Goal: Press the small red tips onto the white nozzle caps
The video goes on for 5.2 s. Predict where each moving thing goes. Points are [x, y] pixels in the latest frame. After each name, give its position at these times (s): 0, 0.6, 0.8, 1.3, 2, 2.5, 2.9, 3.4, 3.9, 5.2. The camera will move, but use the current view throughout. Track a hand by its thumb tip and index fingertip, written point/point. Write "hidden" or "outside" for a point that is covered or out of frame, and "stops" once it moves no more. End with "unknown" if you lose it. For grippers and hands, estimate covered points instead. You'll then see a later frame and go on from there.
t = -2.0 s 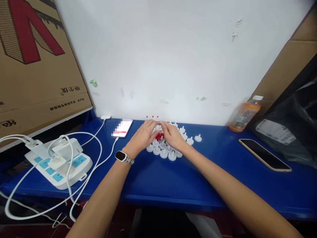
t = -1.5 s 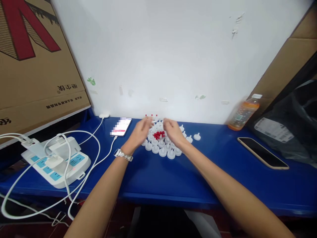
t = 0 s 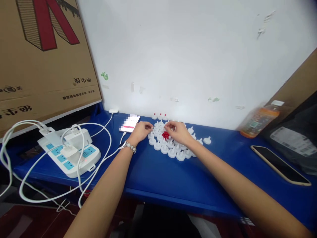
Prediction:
white nozzle cap: [155, 117] [154, 116] [153, 116] [168, 127] [159, 120] [151, 122] [152, 127] hidden hidden hidden
white nozzle cap: [165, 118] [165, 118] [165, 118] [165, 118] [165, 118] [165, 118] [165, 118] [165, 117] [163, 117] [171, 124]
small red tip: [155, 113] [161, 116] [164, 118] [172, 122] hidden hidden hidden hidden hidden hidden
left hand: [153, 130]/[154, 128] [150, 126]/[153, 124] [151, 123]/[152, 118] [171, 130]/[171, 124] [162, 123]/[163, 119] [153, 121]/[153, 121] [152, 124]/[153, 125] [151, 121]/[153, 120] [157, 122]/[157, 123] [174, 126]/[176, 121]
right hand: [167, 127]/[165, 129] [154, 114]/[155, 112] [155, 112]/[155, 113] [172, 123]/[172, 128] [174, 126]/[173, 129] [174, 125]/[173, 127] [173, 124]/[172, 127] [165, 115]/[166, 114] [165, 115]/[166, 113] [175, 118]/[175, 128]

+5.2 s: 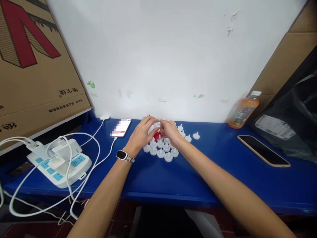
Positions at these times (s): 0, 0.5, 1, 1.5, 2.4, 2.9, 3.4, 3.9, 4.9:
white nozzle cap: [156, 126] [137, 120] [140, 122] [142, 122] hidden hidden hidden hidden hidden
white nozzle cap: [149, 119] [149, 119] [149, 119] [149, 119] [148, 118] [156, 126] [158, 126] [150, 127] hidden
left hand: [159, 127]/[161, 123] [138, 113]/[143, 120] [144, 124]/[144, 122] [144, 121]/[143, 121] [140, 121]/[140, 122] [159, 128]/[158, 125] [156, 127]/[159, 121] [155, 130]/[153, 123] [151, 137]/[150, 139]
right hand: [160, 119]/[161, 129] [167, 115]/[168, 126] [160, 127]/[159, 128] [160, 127]/[160, 129] [149, 115]/[150, 114] [160, 124]/[162, 128] [163, 120]/[166, 127] [161, 125]/[159, 125] [154, 118]/[154, 119]

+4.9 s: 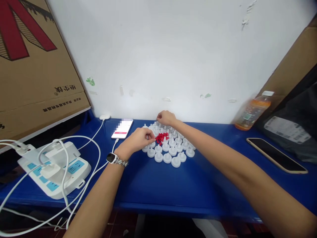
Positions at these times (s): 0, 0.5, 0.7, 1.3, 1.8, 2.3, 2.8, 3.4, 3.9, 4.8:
left hand: [156, 140]/[154, 141] [157, 134]/[160, 132] [157, 134]/[159, 133] [155, 131]/[156, 131] [158, 129]/[158, 129] [156, 128]/[154, 129] [167, 136]/[164, 138] [166, 134]/[163, 137] [168, 137]/[165, 140] [160, 133]/[158, 135]
right hand: [158, 119]/[157, 119] [166, 124]/[162, 123] [163, 124]/[161, 123] [163, 125]/[165, 125] [165, 125]/[164, 125] [170, 128]/[169, 127] [174, 135]/[174, 136] [173, 135]/[172, 136] [177, 140]/[174, 139] [172, 134]/[170, 135]

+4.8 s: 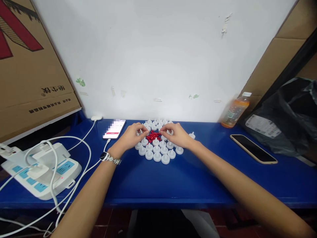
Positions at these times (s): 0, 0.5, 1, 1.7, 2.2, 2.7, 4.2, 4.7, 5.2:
white nozzle cap: [149, 155] [149, 155] [149, 155] [149, 155] [145, 137] [142, 139] [151, 137] [148, 134] [147, 136]
left hand: [150, 132]/[148, 134] [148, 143]/[147, 143] [150, 135]/[148, 137] [152, 143]/[149, 144] [146, 133]/[145, 135] [143, 125]/[145, 131] [156, 138]/[156, 136] [154, 135]/[151, 137] [154, 136]/[151, 139]
right hand: [161, 132]/[160, 134] [160, 147]/[159, 146] [161, 145]/[161, 146] [162, 141]/[162, 142] [152, 139]/[152, 139] [153, 138]/[154, 140] [154, 126]/[154, 130] [158, 128]/[157, 131] [159, 145]/[160, 145]

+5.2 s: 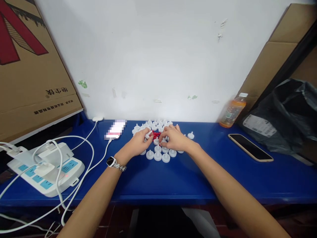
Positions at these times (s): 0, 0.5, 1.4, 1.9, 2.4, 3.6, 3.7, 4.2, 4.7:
white nozzle cap: [148, 136] [149, 136] [151, 134] [151, 132] [153, 132] [143, 122] stops
small red tip: hidden hidden [156, 128] [154, 128] [156, 126] [144, 118] stops
left hand: [155, 136]/[152, 139] [155, 137]/[152, 139] [157, 136]/[157, 130] [156, 133]/[152, 121] [155, 138]/[153, 128] [145, 133]/[143, 132] [146, 132]/[143, 126] [148, 133]/[148, 130] [149, 135]/[149, 133]
right hand: [160, 144]/[160, 144] [159, 138]/[159, 139] [157, 124]/[155, 130] [156, 126]/[155, 134] [153, 127]/[158, 128] [147, 119]/[147, 120] [148, 118]/[148, 119] [157, 137]/[158, 137] [156, 138]/[158, 137]

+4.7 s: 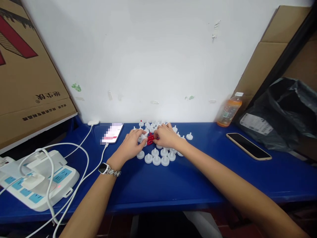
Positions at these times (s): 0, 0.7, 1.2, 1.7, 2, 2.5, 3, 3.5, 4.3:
white nozzle cap: [143, 138] [143, 137] [144, 134] [147, 134] [148, 135] [151, 135] [151, 136] [152, 135] [151, 119]
small red tip: hidden hidden [154, 135] [155, 128] [155, 129] [155, 130] [155, 130] [155, 132] [151, 115]
left hand: [147, 139]/[147, 136] [147, 138]/[147, 135] [147, 135]/[146, 134] [150, 135]/[149, 135] [151, 136]/[151, 136] [154, 138]/[154, 136] [154, 137]/[154, 136] [154, 137]/[154, 136] [149, 138]/[149, 140]
right hand: [154, 140]/[156, 140] [155, 141]/[156, 141] [155, 136]/[156, 138] [155, 127]/[157, 129] [154, 128]/[157, 129] [154, 127]/[159, 132] [154, 126]/[159, 132] [153, 127]/[160, 133] [152, 115]/[152, 115]

